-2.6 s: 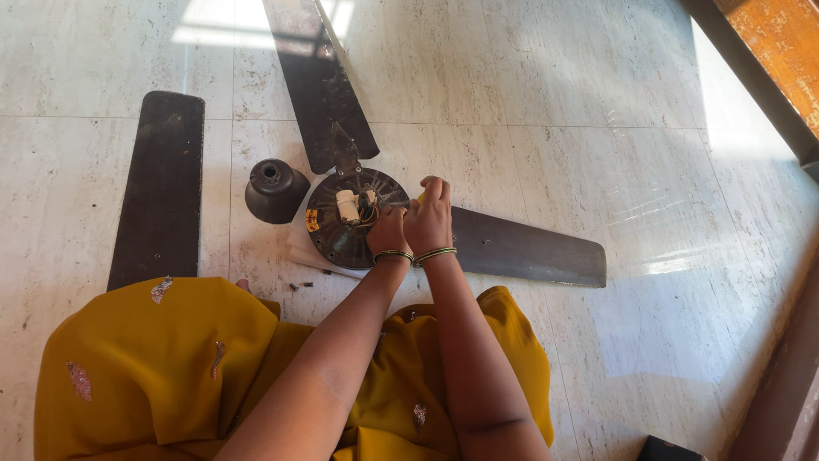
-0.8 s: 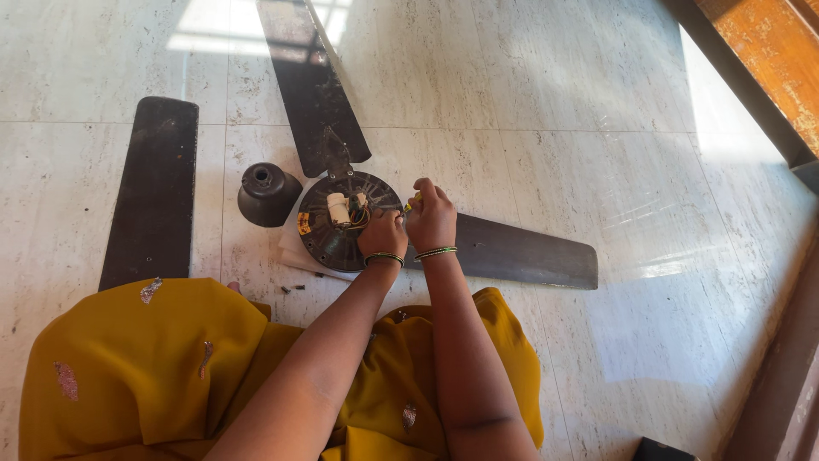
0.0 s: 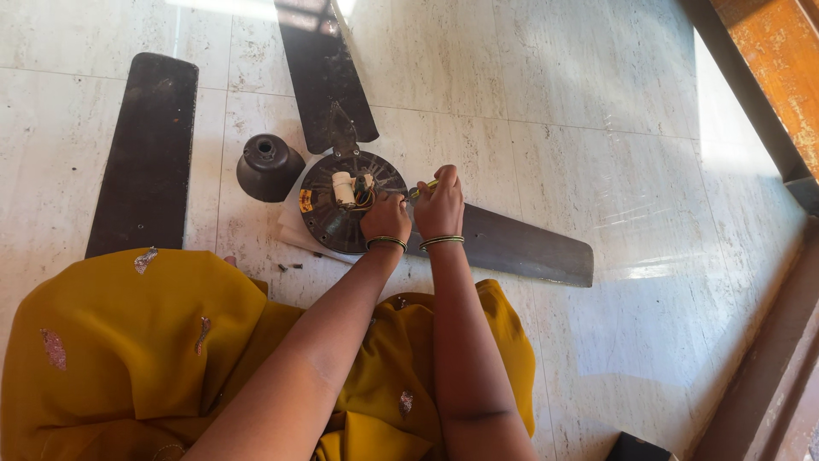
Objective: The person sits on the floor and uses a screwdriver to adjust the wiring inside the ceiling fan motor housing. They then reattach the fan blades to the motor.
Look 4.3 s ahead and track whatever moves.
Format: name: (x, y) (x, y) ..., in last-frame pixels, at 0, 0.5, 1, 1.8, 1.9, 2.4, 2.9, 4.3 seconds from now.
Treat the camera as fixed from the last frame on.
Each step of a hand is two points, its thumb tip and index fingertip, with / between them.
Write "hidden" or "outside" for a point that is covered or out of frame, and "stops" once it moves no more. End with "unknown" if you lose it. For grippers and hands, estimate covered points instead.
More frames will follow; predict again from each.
yellow-handled screwdriver: (416, 191) (418, 193) (416, 193) (422, 193) (437, 188) (491, 190) (472, 228) (434, 218)
left hand: (403, 205)/(401, 201) (403, 205)/(400, 200) (401, 207)/(400, 200) (403, 208)/(400, 201) (403, 208)/(398, 201) (397, 223)/(392, 215) (392, 278)/(378, 274) (372, 251)/(372, 247)
right hand: (423, 184)/(439, 176) (431, 194)/(431, 183) (419, 193)/(427, 181) (430, 185)/(436, 174) (445, 180)/(455, 172) (509, 185)/(523, 170) (469, 201)/(472, 188) (419, 219)/(424, 219)

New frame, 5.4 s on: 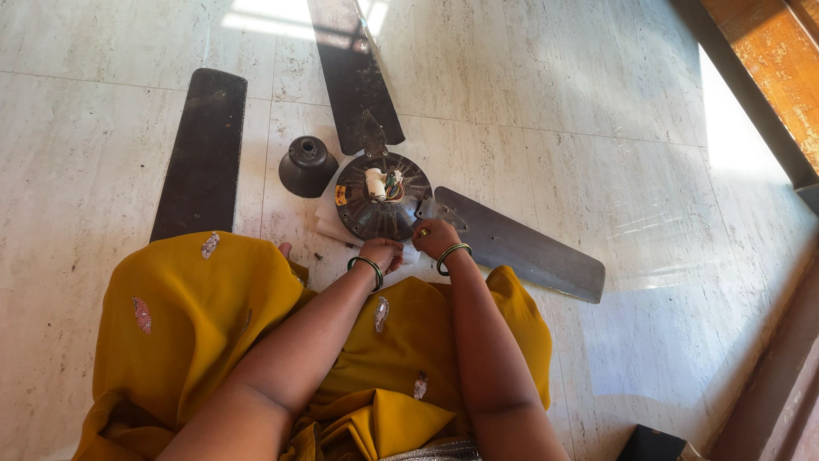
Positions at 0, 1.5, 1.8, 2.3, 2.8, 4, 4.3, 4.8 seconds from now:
yellow-handled screwdriver: (424, 233) (431, 274) (420, 266) (486, 232) (482, 202) (444, 205) stops
dark fan blade with bracket: (516, 246) (516, 246) (516, 246) (519, 245) (519, 251) (526, 264) (527, 265) (533, 260)
left hand: (401, 250)/(402, 247) (397, 234)/(399, 234) (403, 242)/(404, 245) (456, 244)/(448, 251) (442, 241)/(443, 247) (440, 242)/(439, 249) (440, 241)/(441, 243) (441, 242)/(421, 234)
right hand: (416, 243)/(417, 240) (400, 278)/(400, 274) (414, 277)/(417, 269) (485, 215)/(487, 197) (490, 190)/(497, 185) (435, 209)/(438, 208) stops

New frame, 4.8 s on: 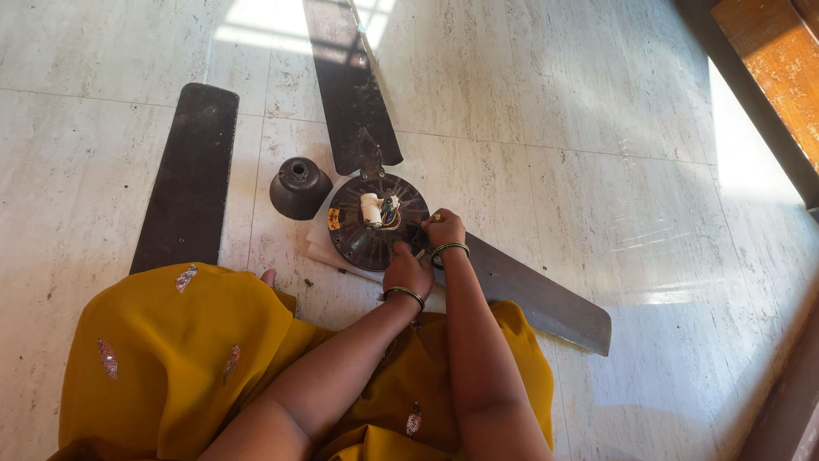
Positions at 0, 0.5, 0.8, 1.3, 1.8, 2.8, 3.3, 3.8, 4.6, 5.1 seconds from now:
yellow-handled screwdriver: (438, 218) (443, 219) (444, 220) (442, 218) (445, 221) (451, 205) (447, 206) (446, 204) (439, 204) (438, 204)
left hand: (427, 261)/(407, 252) (422, 229)/(421, 227) stops
right hand: (424, 225)/(430, 223) (426, 224)/(433, 226) (424, 224)/(432, 226) (428, 224)/(435, 226) (430, 224)/(435, 227) (454, 203)/(460, 190) (450, 203)/(455, 191) (444, 199)/(463, 190) (444, 205)/(437, 184) (439, 202)/(441, 187)

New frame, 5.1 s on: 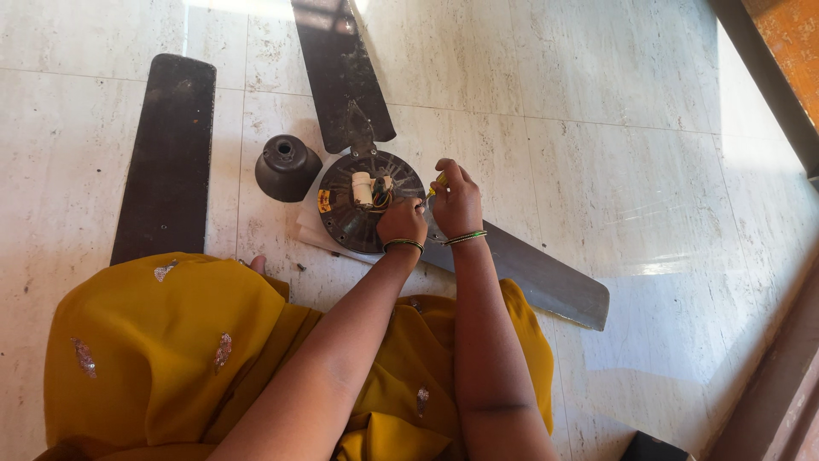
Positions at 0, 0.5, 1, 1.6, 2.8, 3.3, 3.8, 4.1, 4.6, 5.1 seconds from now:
left hand: (420, 208)/(418, 203) (421, 207)/(419, 202) (422, 207)/(420, 203) (421, 206)/(419, 205) (427, 200)/(426, 194) (432, 198)/(430, 185) stops

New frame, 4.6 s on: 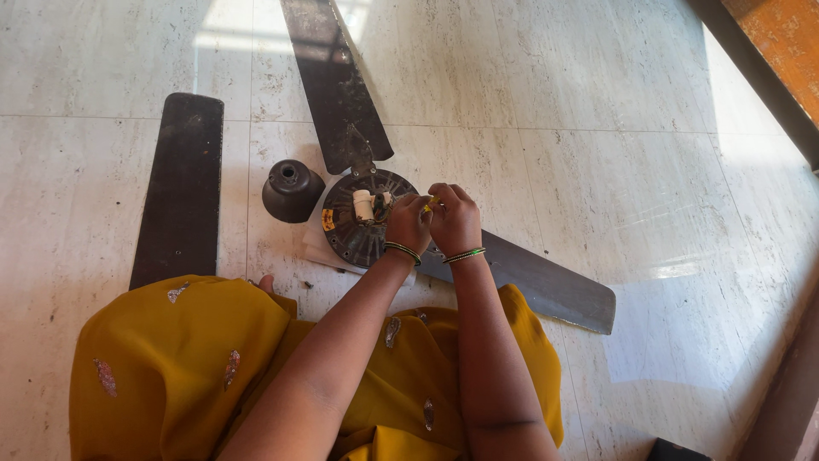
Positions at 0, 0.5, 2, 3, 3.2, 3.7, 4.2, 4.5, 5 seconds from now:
yellow-handled screwdriver: (430, 205) (430, 204) (430, 196) (431, 195) (431, 193) (431, 205) (435, 213) (468, 220) (441, 220)
left hand: (426, 211)/(430, 200) (428, 208)/(429, 200) (426, 201)/(428, 199) (426, 202)/(429, 196) (427, 203)/(431, 200) (427, 255)/(426, 267) (427, 257)/(425, 260) (424, 260)/(422, 256) (430, 261)/(427, 253)
right hand: (436, 205)/(430, 192) (432, 199)/(436, 190) (424, 192)/(440, 190) (429, 192)/(438, 185) (427, 188)/(440, 183) (428, 191)/(443, 189) (441, 191)/(449, 189) (483, 182)/(487, 178) (429, 227)/(433, 218)

